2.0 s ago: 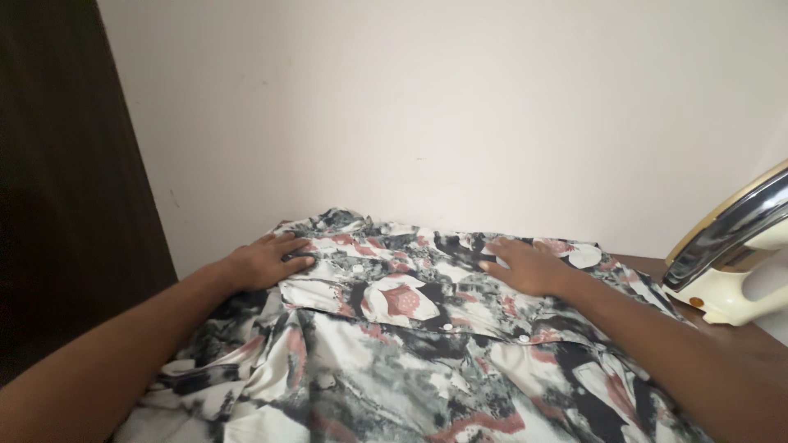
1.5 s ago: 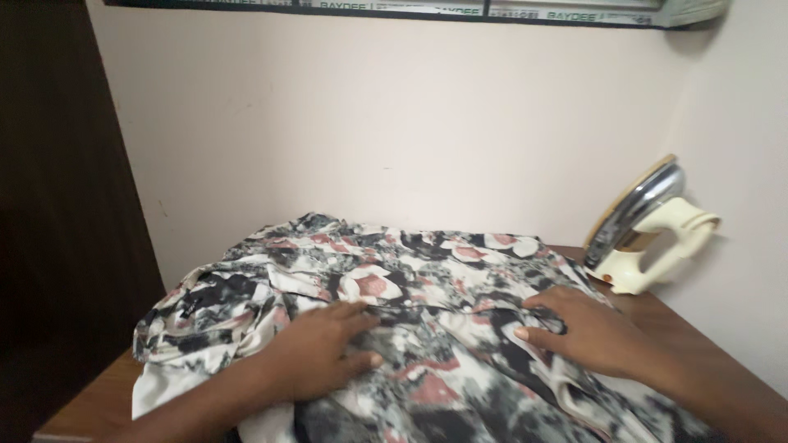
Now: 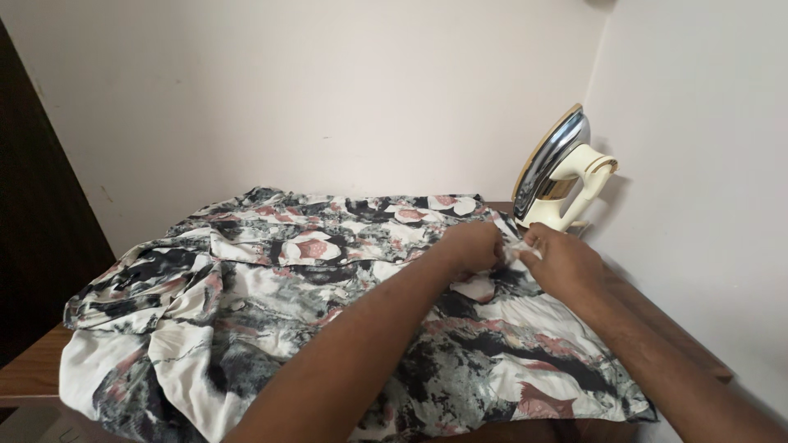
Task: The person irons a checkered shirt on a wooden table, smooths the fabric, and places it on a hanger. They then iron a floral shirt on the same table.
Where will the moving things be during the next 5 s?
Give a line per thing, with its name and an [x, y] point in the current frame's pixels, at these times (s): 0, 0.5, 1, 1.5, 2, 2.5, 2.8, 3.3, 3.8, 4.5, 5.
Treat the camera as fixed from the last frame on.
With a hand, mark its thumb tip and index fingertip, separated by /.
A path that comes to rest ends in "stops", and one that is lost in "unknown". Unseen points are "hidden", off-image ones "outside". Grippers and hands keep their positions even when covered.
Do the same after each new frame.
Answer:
floral shirt: [345, 308] [342, 307] [340, 310] [352, 310] [324, 310] [317, 317] [309, 321] [309, 319] [306, 320] [288, 323] [298, 322]
left hand: [499, 263]/[494, 260] [492, 197]/[493, 198] [519, 279]/[527, 260] [297, 331]/[309, 301] [59, 351]/[14, 343] [40, 327]/[79, 318] [136, 366]/[156, 367] [168, 402]/[157, 408] [60, 348]/[127, 330] [100, 327]/[124, 350] [95, 353]/[114, 384]
right hand: [521, 256]/[532, 248] [545, 258]/[531, 250] [523, 272]/[527, 248] [512, 259]/[501, 250] [143, 349]/[164, 293] [125, 333]/[147, 312] [164, 276]/[158, 296] [157, 272]/[152, 288] [171, 285]/[165, 291] [139, 339]/[169, 352] [228, 369]/[213, 360]

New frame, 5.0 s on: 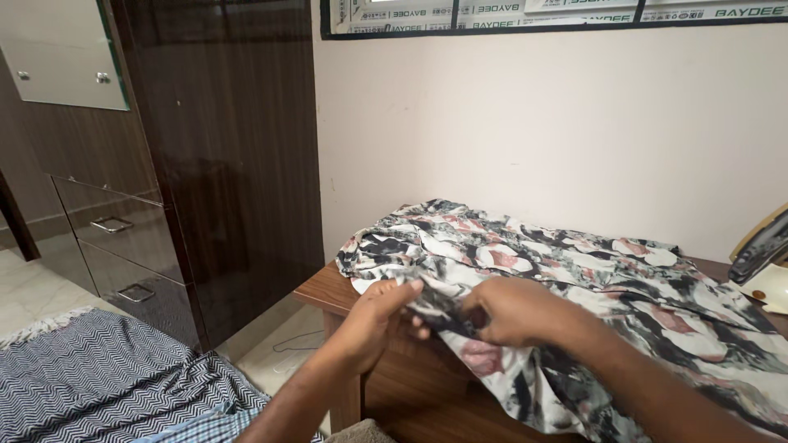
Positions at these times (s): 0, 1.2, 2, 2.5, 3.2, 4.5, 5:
floral shirt: [554, 314] [561, 312] [558, 321] [551, 325] [554, 337] [526, 310] [517, 311]
left hand: [416, 286]/[421, 311] [398, 284]/[398, 294] [404, 254]/[412, 267] [416, 274]/[420, 289] [315, 261]/[316, 296] [389, 235]/[395, 231] [346, 222]/[357, 222]
right hand: [478, 332]/[463, 322] [464, 335]/[486, 323] [437, 306]/[428, 304] [442, 326]/[439, 319] [394, 386]/[380, 356] [536, 295]/[532, 268] [558, 286]/[551, 271]

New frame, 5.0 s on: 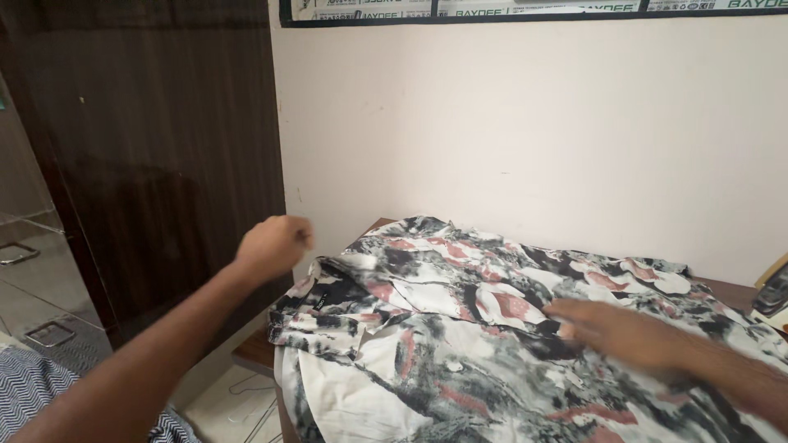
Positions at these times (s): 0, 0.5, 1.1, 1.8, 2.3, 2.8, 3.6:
floral shirt: [517, 357] [514, 349] [531, 372] [548, 369] [548, 369] [543, 374] [523, 380]
cream and chrome iron: [776, 295] [776, 295] [776, 295] outside [706, 244] [461, 322] [412, 337]
left hand: [299, 249]/[314, 248] [430, 285]/[419, 259] [423, 286]/[423, 260] [581, 347]/[570, 313] [499, 319]/[492, 304] [325, 313]/[319, 307] [280, 340]/[259, 356]
right hand: [569, 326]/[556, 301] [653, 302]/[656, 281] outside outside [726, 179]/[726, 191] [426, 292]/[436, 273] [383, 314]/[395, 283]

